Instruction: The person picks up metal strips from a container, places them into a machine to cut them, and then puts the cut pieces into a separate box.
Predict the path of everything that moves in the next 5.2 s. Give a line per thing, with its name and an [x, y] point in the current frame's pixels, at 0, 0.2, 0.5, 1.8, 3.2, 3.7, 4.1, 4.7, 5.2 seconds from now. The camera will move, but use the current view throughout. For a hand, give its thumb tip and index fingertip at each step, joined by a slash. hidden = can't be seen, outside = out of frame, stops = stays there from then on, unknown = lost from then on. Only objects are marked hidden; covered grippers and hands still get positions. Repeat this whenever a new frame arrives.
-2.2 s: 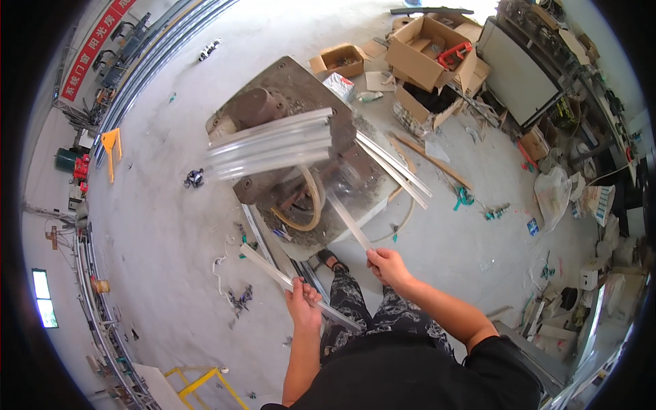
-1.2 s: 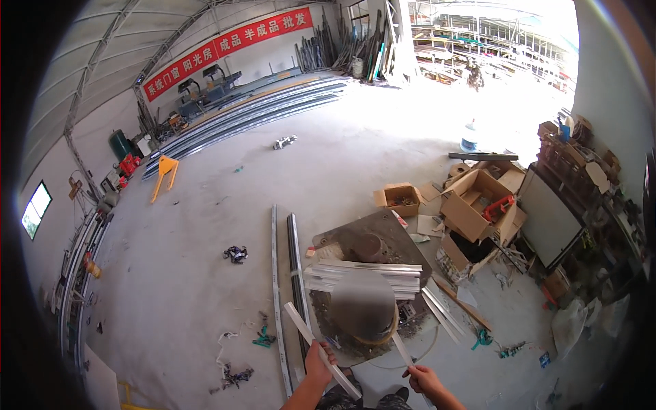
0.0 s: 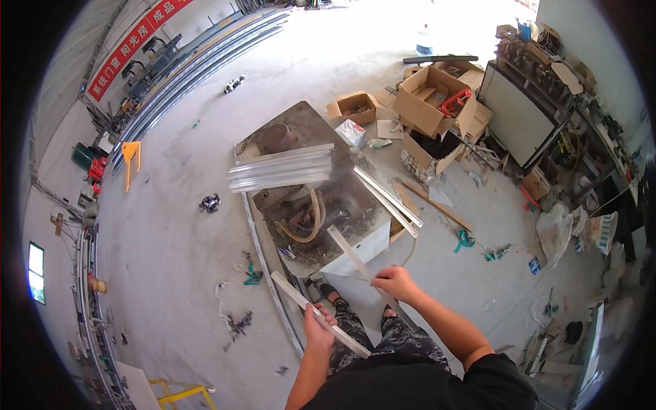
silver metal strip: [367, 274] [382, 280] [367, 264] [363, 258] [359, 259] [425, 239] [382, 198] hidden hidden
silver metal strip: hidden hidden hidden hidden [312, 290] [296, 294] [300, 282] [348, 283] [367, 243]
silver metal strip: [317, 315] [316, 314] [315, 311] [279, 275] [312, 307] [299, 309] [302, 297] [300, 293] [295, 301]
left hand: [307, 304]/[320, 307] [306, 304]/[318, 307] [307, 302]/[319, 305] [277, 274]/[284, 270] [324, 308]/[323, 308] [304, 306]/[304, 305] [311, 297]/[310, 294] [302, 284]/[304, 280] [289, 289]/[290, 289]
right hand: [375, 283]/[376, 283] [395, 282]/[383, 279] [370, 270]/[367, 272] [365, 253]/[363, 262] [378, 286]/[375, 292] [437, 281]/[438, 281] [398, 220]/[402, 215] [385, 305]/[387, 308] [392, 261]/[399, 265]

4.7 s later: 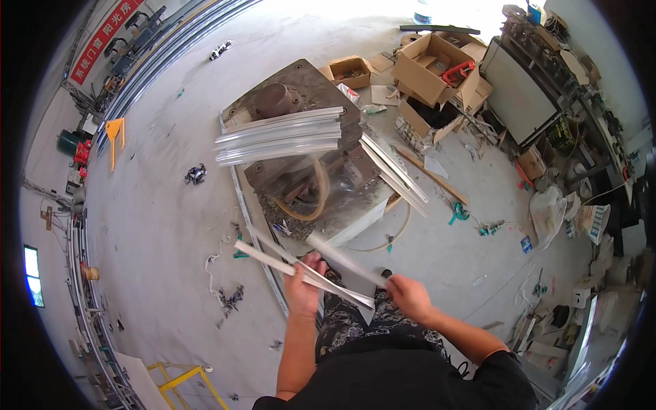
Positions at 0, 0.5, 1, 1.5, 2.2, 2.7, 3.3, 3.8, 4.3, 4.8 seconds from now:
silver metal strip: [348, 261] [369, 218] [351, 223] [349, 225] [344, 218] [363, 241] [367, 252] [367, 238] [364, 227] [345, 221]
silver metal strip: [295, 262] [291, 274] [292, 269] [276, 260] [280, 252] [305, 299] [315, 301] [313, 282] [307, 286] [298, 272]
silver metal strip: [297, 274] [292, 282] [292, 277] [275, 261] [281, 256] [300, 296] [310, 296] [313, 288] [306, 291] [299, 279]
left hand: [299, 264]/[301, 259] [285, 269]/[286, 270] [290, 265]/[290, 267] [267, 245]/[270, 248] [270, 239]/[278, 243] [286, 279]/[296, 286] [301, 278]/[307, 284] [308, 271]/[314, 276] [297, 275]/[304, 279] [292, 264]/[296, 266]
right hand: [388, 285]/[390, 288] [396, 238]/[402, 242] [371, 253]/[375, 260] [367, 250]/[370, 257] [357, 236]/[359, 245] [356, 231]/[359, 230] [386, 267]/[384, 265] [384, 262]/[380, 258] [374, 240]/[369, 250] [359, 240]/[354, 248]

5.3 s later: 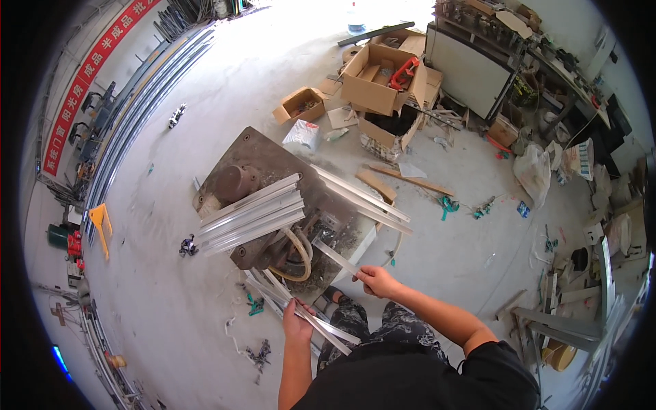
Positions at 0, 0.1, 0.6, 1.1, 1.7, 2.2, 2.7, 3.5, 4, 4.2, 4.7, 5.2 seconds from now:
silver metal strip: [339, 259] [338, 259] [340, 259] [349, 264] [350, 191] hidden hidden hidden hidden hidden hidden hidden
silver metal strip: [301, 311] [301, 310] [317, 329] [328, 325] [315, 310] [344, 288] [356, 259] [339, 260] stops
silver metal strip: [299, 313] [299, 314] [317, 332] [326, 332] [322, 328] [329, 324] [314, 332] [297, 327] [286, 316] [294, 319] [326, 331] [335, 327]
left hand: [292, 301]/[296, 302] [290, 301]/[295, 302] [311, 323]/[314, 322] [325, 325]/[327, 322] [327, 317]/[328, 314] [332, 315]/[343, 311] [312, 324]/[323, 322] [291, 315]/[302, 316] [280, 302]/[290, 304] [290, 305]/[300, 307] [320, 321]/[331, 321] [343, 319]/[354, 319]
right hand: [357, 274]/[355, 282] [357, 275]/[354, 283] [355, 270]/[351, 276] [373, 282]/[371, 287] [364, 192]/[366, 188] [377, 312]/[374, 306] [377, 270]/[377, 277] [359, 276]/[361, 286] [357, 277]/[357, 285] [357, 276]/[357, 285] [355, 275]/[354, 284] [358, 275]/[360, 283]

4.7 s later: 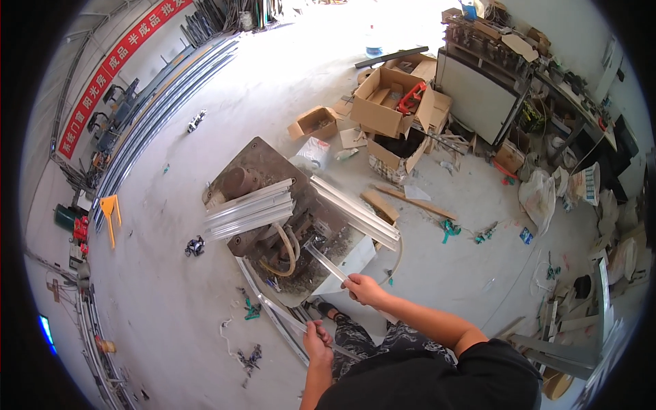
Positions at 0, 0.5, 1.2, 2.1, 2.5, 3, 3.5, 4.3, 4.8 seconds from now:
silver metal strip: [330, 265] [332, 263] [382, 281] [342, 256] [346, 258] [326, 263] [334, 263] [328, 263] [393, 258]
silver metal strip: [312, 333] [321, 329] [338, 327] [300, 345] [303, 340] [263, 311] hidden hidden hidden
left hand: [308, 322]/[318, 324] [329, 323]/[340, 324] [348, 318]/[344, 317] [296, 334]/[306, 335] [301, 329]/[310, 330] [269, 310]/[283, 314] outside unknown
right hand: [345, 282]/[344, 290] [348, 282]/[350, 291] [403, 306]/[401, 298] [366, 264]/[373, 271] [366, 271]/[371, 279] [343, 278]/[348, 285] [348, 276]/[353, 286] [344, 279]/[346, 286] [413, 281]/[415, 282]

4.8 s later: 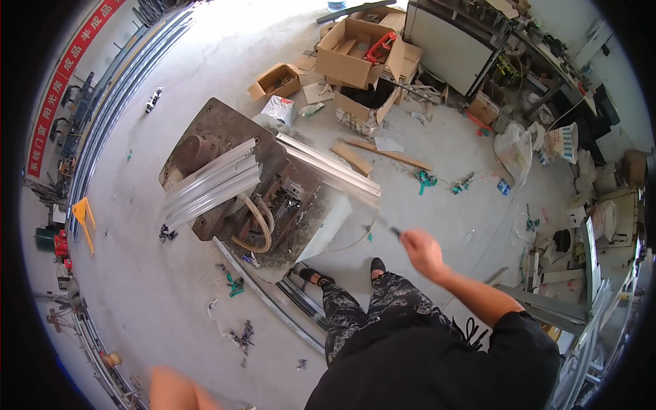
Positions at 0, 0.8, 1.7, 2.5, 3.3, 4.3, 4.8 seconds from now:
silver metal strip: hidden [348, 229] [326, 229] [318, 231] [310, 230] [399, 221] [357, 264]
bundle of silver metal strips: [212, 184] [212, 184] [212, 184] [212, 184] [214, 182] [223, 182] [227, 191]
right hand: [401, 240]/[403, 241] [378, 270]/[376, 275] [353, 247]/[358, 259] [339, 248]/[343, 262] [330, 247]/[333, 258] [417, 258]/[415, 254] [337, 257]/[324, 244]

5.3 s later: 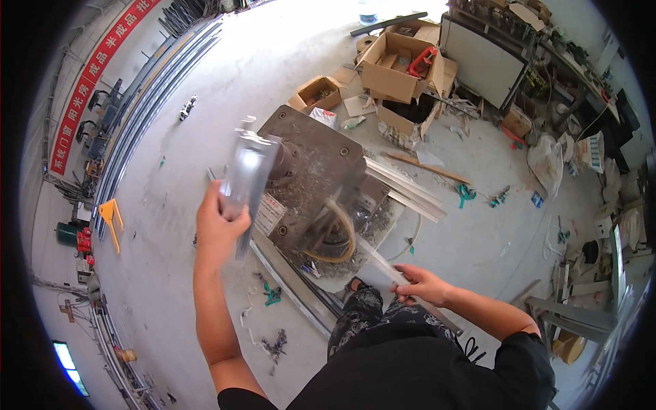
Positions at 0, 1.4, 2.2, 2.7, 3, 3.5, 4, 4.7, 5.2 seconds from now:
silver metal strip: [395, 277] [374, 238] [378, 242] [381, 242] [376, 241] [376, 245] [379, 246] [441, 218] [395, 180]
bundle of silver metal strips: [243, 190] [330, 317] [284, 310] [287, 295] [320, 296] [357, 296] [345, 301] [271, 287] [269, 274]
left hand: [248, 211]/[235, 194] [347, 328]/[345, 310] [301, 316]/[301, 303] [303, 306]/[306, 294] [339, 317]/[342, 299] [376, 307]/[372, 288] [363, 313]/[365, 300] [296, 298]/[298, 284] [289, 292]/[292, 277]
right hand: [398, 293]/[389, 271] [394, 254]/[397, 250] [387, 253]/[389, 246] [385, 252]/[388, 245] [389, 258]/[391, 247] [402, 272]/[401, 256] [407, 271]/[407, 266] [455, 259]/[459, 255] [405, 208]/[406, 178]

